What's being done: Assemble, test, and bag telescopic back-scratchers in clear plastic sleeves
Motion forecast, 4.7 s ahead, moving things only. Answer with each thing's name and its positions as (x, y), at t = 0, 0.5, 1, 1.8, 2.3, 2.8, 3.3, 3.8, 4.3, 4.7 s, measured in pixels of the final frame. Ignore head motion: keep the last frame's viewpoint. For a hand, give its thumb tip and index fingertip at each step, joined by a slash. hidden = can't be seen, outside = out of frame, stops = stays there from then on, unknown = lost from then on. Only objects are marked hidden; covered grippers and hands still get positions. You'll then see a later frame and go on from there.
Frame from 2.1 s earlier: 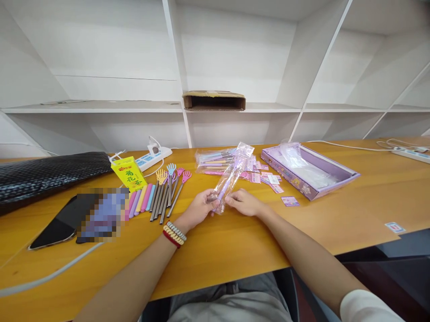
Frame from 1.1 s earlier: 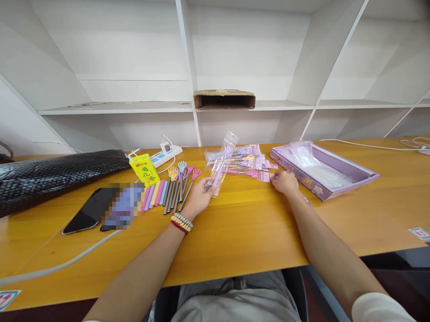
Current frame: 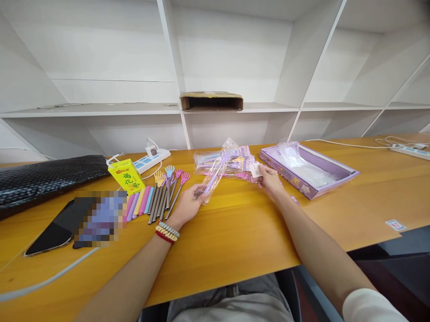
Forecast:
purple back-scratcher in clear plastic sleeve: (218, 171) (219, 175) (220, 179) (222, 183) (222, 185) (222, 184) (225, 184) stops
pink label card: (255, 170) (246, 177) (246, 181) (253, 178) (253, 178) (253, 178) hidden hidden hidden hidden
purple label card: hidden hidden hidden hidden hidden (266, 176) (255, 170) stops
left hand: (209, 194)/(208, 188) (211, 197)/(210, 191) (211, 198)/(211, 192) (211, 200)/(211, 194) (211, 200)/(211, 194) (210, 200)/(211, 194) (212, 201)/(212, 197) stops
right hand: (259, 165)/(255, 172) (246, 181)/(247, 173) (245, 180)/(247, 177) (274, 170)/(274, 167) (262, 179)/(268, 179) (266, 179)/(268, 176) (253, 173)/(256, 176) (252, 175)/(255, 178) (257, 175)/(261, 177) (253, 178)/(257, 180)

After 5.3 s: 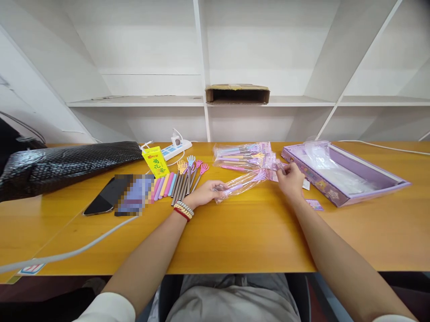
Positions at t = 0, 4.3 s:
purple label card: (279, 168) (269, 184)
left hand: (227, 195)/(229, 189) (217, 177)/(219, 174)
right hand: (280, 170)/(283, 171) (288, 156)/(288, 157)

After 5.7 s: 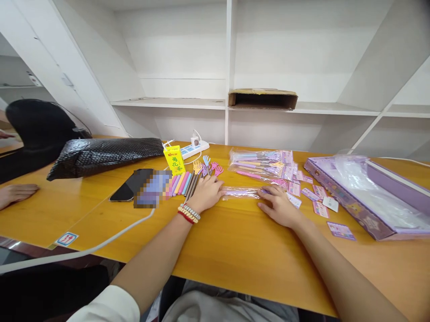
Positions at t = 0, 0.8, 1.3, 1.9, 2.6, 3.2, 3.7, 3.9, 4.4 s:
purple back-scratcher in clear plastic sleeve: (243, 192) (243, 194) (241, 186) (241, 187) (254, 190) stops
purple label card: (294, 200) (294, 200) (294, 200) (294, 206) (292, 186) (295, 187) (293, 187) (295, 187) (299, 187)
left hand: (226, 192)/(224, 186) (227, 196)/(226, 194) (225, 191)/(228, 188) (226, 188)/(228, 186) (234, 192)/(236, 194) (237, 195)/(240, 197) (235, 194)/(237, 194) stops
right hand: (261, 205)/(256, 195) (262, 201)/(257, 194) (300, 187)/(296, 184) (289, 208)/(294, 203) (285, 186)/(287, 190) (295, 186)/(295, 187) (287, 187)/(291, 192) (291, 185)/(295, 192) (293, 184)/(298, 189)

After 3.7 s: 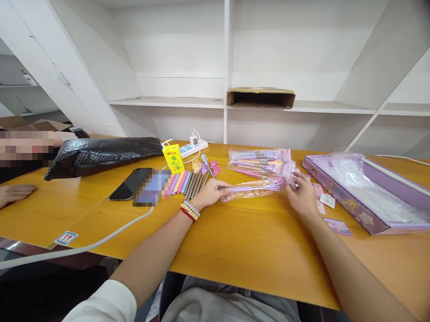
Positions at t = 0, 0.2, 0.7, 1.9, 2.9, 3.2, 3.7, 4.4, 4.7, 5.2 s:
purple label card: (291, 182) (292, 182) (296, 182) (290, 183) (289, 183) (287, 183) (285, 185) (280, 187) stops
left hand: (234, 192)/(237, 191) (235, 190)/(236, 190) (233, 189)/(235, 190) (230, 186)/(231, 185) (227, 182)/(224, 176) (225, 180)/(222, 176) stops
right hand: (286, 184)/(290, 189) (290, 182)/(294, 189) (292, 181)/(297, 186) (291, 180)/(298, 181) (289, 182)/(287, 182) (287, 184)/(289, 182) (288, 186)/(293, 181) (285, 187)/(287, 181) stops

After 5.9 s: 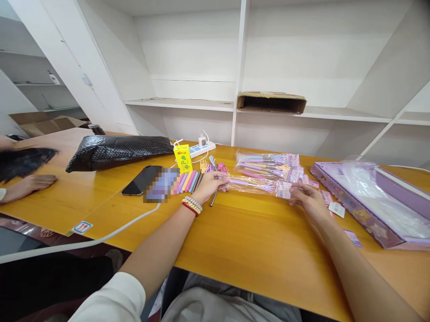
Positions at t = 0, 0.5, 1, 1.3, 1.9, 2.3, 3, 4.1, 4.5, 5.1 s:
purple back-scratcher in clear plastic sleeve: (258, 185) (258, 186) (260, 190) (261, 189) (261, 190) (262, 190) (263, 190) (260, 189) (258, 188) (260, 198)
purple label card: (285, 191) (288, 191) (294, 194) (292, 193) (294, 194) (295, 195) (296, 194) (292, 194) (295, 191) (295, 190)
left hand: (232, 179)/(228, 178) (231, 179)/(228, 178) (236, 184)/(233, 184) (236, 184)/(233, 183) (237, 184)/(234, 185) (238, 184)/(234, 184) (238, 184)/(236, 184) (236, 182)/(232, 181) (237, 183)/(232, 178) (240, 202)/(241, 201)

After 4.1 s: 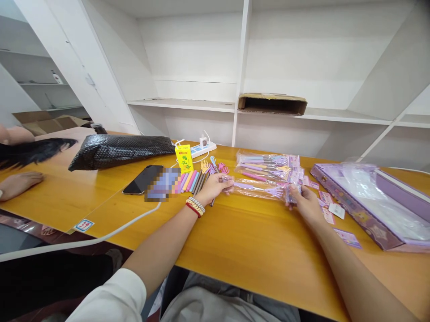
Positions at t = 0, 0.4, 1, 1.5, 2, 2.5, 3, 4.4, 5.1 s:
purple back-scratcher in clear plastic sleeve: (261, 190) (260, 188) (262, 198) (259, 185) (259, 184) (262, 187) (260, 183) (271, 155) (272, 158)
purple label card: (292, 194) (295, 192) (296, 191) (287, 191) (289, 190) (291, 192) (288, 190) (290, 159) (295, 161)
left hand: (237, 182)/(233, 181) (237, 183)/(232, 178) (241, 202)/(242, 201) (234, 179)/(228, 172) (231, 175)/(224, 172) (232, 179)/(229, 175) (231, 175)/(229, 172) (251, 155)/(251, 156) (257, 161)/(258, 158)
right hand: (291, 187)/(290, 193) (291, 186)/(294, 195) (291, 186)/(298, 196) (287, 189)/(290, 193) (288, 191)/(293, 185) (289, 189)/(292, 190) (284, 188)/(288, 188) (294, 158)/(293, 158) (301, 172)/(303, 170)

